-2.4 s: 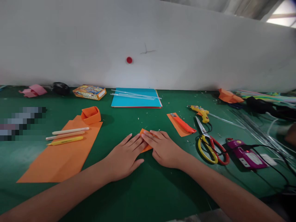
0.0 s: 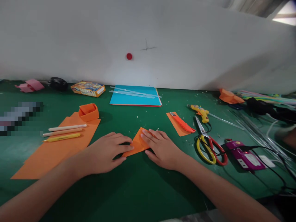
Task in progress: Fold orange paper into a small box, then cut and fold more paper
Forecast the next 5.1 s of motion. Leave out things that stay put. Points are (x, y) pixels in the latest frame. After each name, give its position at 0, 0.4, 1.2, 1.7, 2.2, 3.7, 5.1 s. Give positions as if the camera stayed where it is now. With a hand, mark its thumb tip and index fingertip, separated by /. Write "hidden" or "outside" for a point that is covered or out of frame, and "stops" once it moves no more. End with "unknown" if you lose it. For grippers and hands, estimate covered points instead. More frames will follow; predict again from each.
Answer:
left hand: (124, 154)/(132, 151) (118, 157)/(130, 154) (121, 159)/(132, 156) (130, 155)/(137, 149) (131, 155)/(137, 149) (131, 156)/(140, 150) (131, 156)/(141, 150)

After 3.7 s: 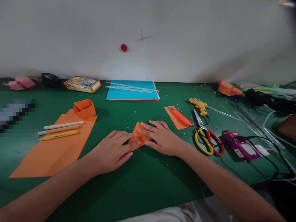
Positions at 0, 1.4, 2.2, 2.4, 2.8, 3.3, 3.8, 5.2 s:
square orange folding paper: (140, 136) (141, 137) (139, 138) (141, 138) (144, 147) stops
left hand: (130, 151)/(138, 145) (130, 151)/(139, 145) (126, 144)/(133, 143) (129, 143)/(132, 140) (128, 137)/(126, 144) (135, 155)/(140, 155) (135, 154)/(143, 152) (135, 156)/(143, 154)
right hand: (146, 142)/(139, 131) (148, 144)/(142, 131) (149, 139)/(142, 136) (149, 139)/(143, 137) (148, 147)/(142, 138) (150, 145)/(140, 135) (148, 152)/(139, 142) (148, 154)/(139, 143)

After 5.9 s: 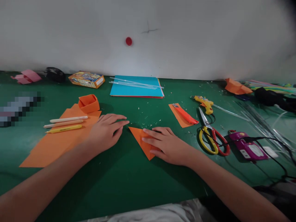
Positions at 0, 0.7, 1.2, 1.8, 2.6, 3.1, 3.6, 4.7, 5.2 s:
left hand: (122, 126)/(129, 123) (118, 128)/(129, 129) (120, 128)/(131, 126) (122, 131)/(134, 130) (117, 125)/(124, 128) (125, 131)/(132, 129) (126, 131)/(133, 129) (124, 129)/(128, 126) (123, 133)/(131, 129)

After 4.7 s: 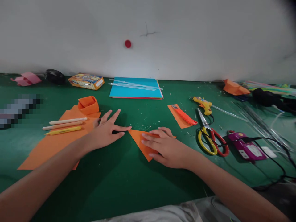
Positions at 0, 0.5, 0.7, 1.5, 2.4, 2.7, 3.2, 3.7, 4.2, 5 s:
square orange folding paper: (146, 145) (146, 145) (147, 144) (148, 144) (151, 143) (150, 143) (149, 148) (149, 143) (150, 143) (142, 136)
left hand: (123, 131)/(128, 128) (123, 134)/(130, 131) (122, 136)/(131, 131) (114, 135)/(131, 132) (113, 133)/(130, 130) (115, 133)/(130, 131) (117, 132)/(131, 131) (117, 130)/(130, 130) (120, 129)/(129, 128) (122, 128)/(129, 127)
right hand: (151, 155)/(142, 143) (149, 149)/(142, 143) (145, 145)/(142, 142) (147, 133)/(142, 133) (185, 139)/(177, 141) (186, 138)/(178, 139) (137, 137)/(134, 133) (165, 136)/(159, 135) (177, 140)/(172, 136) (149, 142)/(147, 143)

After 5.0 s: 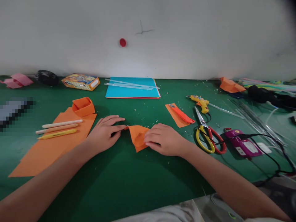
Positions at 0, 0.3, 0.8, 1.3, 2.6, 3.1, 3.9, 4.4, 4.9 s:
square orange folding paper: (140, 137) (147, 131) (146, 133) (146, 133) (148, 135) (150, 139) (149, 140) (149, 140) (147, 138)
left hand: (119, 130)/(126, 128) (120, 129)/(126, 127) (122, 132)/(134, 127) (126, 135)/(135, 123) (125, 136)/(130, 137) (127, 140)/(136, 138) (131, 150)/(133, 142) (132, 148)/(138, 148) (128, 146)/(139, 140)
right hand: (147, 143)/(145, 143) (156, 125)/(154, 129) (154, 126)/(153, 128) (154, 125)/(153, 127) (158, 119)/(156, 122) (159, 121)/(158, 123) (159, 124)/(154, 125) (159, 125)/(154, 125) (160, 125)/(152, 127)

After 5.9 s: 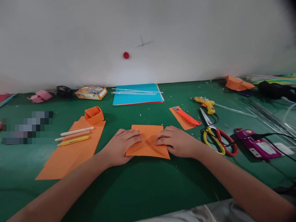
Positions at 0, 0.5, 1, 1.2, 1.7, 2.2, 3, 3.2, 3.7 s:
left hand: (134, 153)/(143, 141) (136, 143)/(138, 142) (136, 144)/(142, 141) (138, 151)/(147, 148) (139, 152)/(150, 147) (139, 152)/(149, 145) stops
right hand: (164, 143)/(155, 145) (163, 144)/(163, 147) (159, 137)/(153, 133) (159, 137)/(153, 133) (161, 135)/(154, 130) (160, 133)/(153, 129) (160, 135)/(153, 128) (160, 135)/(154, 127) (162, 133)/(155, 125)

